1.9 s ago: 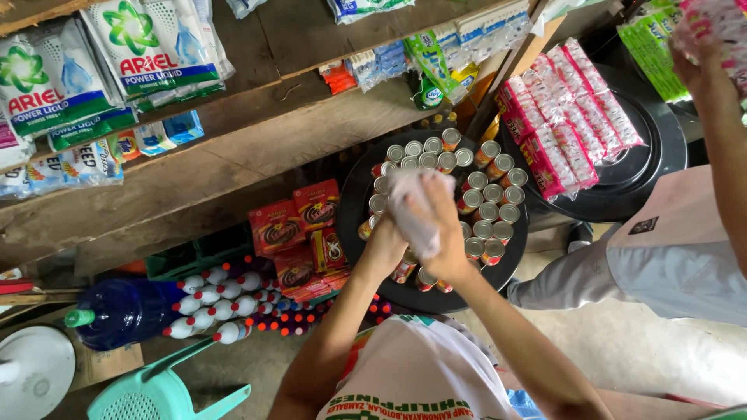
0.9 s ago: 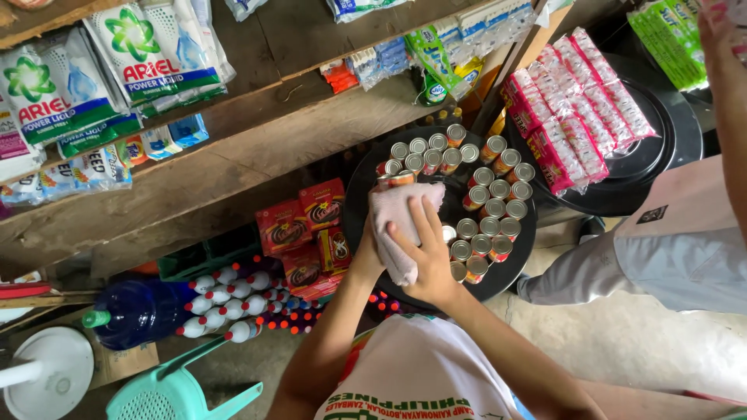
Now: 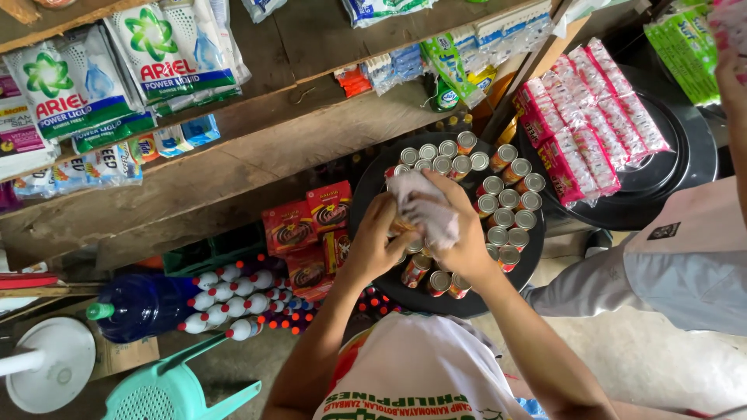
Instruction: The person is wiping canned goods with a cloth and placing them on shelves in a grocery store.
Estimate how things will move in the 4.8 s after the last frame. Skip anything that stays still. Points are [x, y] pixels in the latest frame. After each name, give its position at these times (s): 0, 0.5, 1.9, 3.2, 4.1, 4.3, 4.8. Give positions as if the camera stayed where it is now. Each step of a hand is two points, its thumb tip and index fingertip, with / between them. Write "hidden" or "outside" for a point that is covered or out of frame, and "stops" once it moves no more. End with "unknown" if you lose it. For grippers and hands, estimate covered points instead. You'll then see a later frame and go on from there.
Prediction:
pale lilac cloth: [426, 208] [421, 219] [420, 192] [404, 218] [390, 212] [364, 216] [356, 227]
small red-orange can: [404, 220] [396, 214] [439, 235] [379, 199] [345, 136] [194, 13] outside
left hand: [417, 231]/[403, 193] [383, 199]/[379, 183] [430, 246]/[434, 234] [362, 192]/[384, 172] [373, 146]/[320, 114] [240, 16]/[156, 10] outside
right hand: [417, 225]/[416, 204] [413, 238]/[424, 187] [438, 175]/[411, 179] [404, 231]/[406, 186] [405, 179]/[378, 182] [380, 181]/[353, 186] [366, 191]/[340, 197]

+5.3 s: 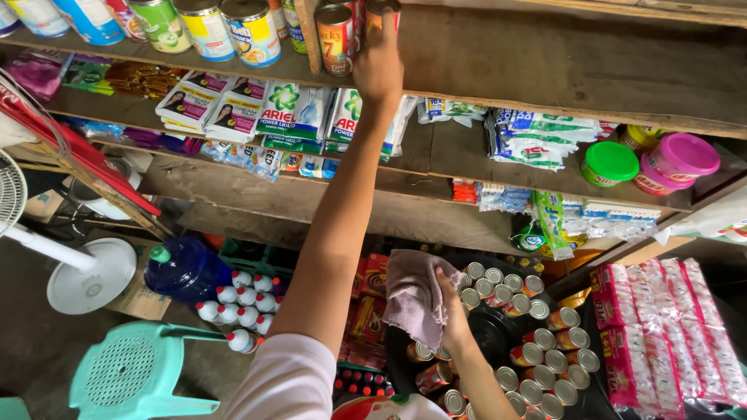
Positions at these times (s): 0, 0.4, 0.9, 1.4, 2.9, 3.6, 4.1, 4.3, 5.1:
pale lilac cloth: [419, 295] [424, 298] [425, 299] [430, 298] [452, 298] [524, 371] [563, 409] [566, 416] [538, 373]
small red-orange can: hidden hidden hidden hidden hidden [501, 338] [485, 353] [480, 354] [526, 357]
left hand: [389, 41]/[385, 8] [382, 36]/[376, 1] [437, 22]/outside [429, 27]/outside [430, 11]/outside [486, 299]/[490, 296] [481, 358]/[488, 346] [475, 356]/[481, 349] [503, 343]/[515, 332]
right hand: [441, 270]/[414, 266] [448, 274]/[421, 268] [451, 274]/[425, 269] [457, 275]/[429, 269] [481, 279]/[454, 270] [551, 372]/[539, 360] [599, 417]/[582, 399] outside/[582, 405] [560, 382]/[540, 364]

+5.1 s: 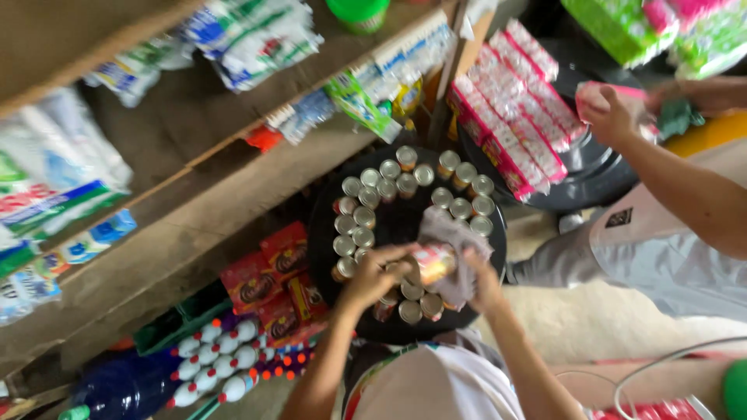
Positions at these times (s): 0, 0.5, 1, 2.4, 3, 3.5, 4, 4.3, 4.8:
pale lilac cloth: [458, 251] [374, 285] [367, 295] [374, 231] [362, 243] [338, 285] [338, 277] [372, 233] [394, 216]
small red-orange can: [430, 265] [336, 261] hidden hidden hidden [345, 235] [326, 226] [349, 249] [367, 252]
left hand: [408, 262]/[414, 242] [356, 277]/[337, 240] [366, 276]/[384, 258] [359, 227]/[364, 204] [353, 231]/[379, 218] [338, 249]/[367, 235] [323, 236]/[350, 218] [373, 262]/[359, 223] [373, 271]/[358, 236]
right hand: [476, 247]/[456, 239] [367, 296]/[372, 262] [368, 329]/[358, 288] [373, 268]/[359, 234] [357, 282]/[342, 248] [337, 316]/[320, 291] [339, 309]/[345, 258] [357, 252]/[363, 207] [392, 229]/[390, 225]

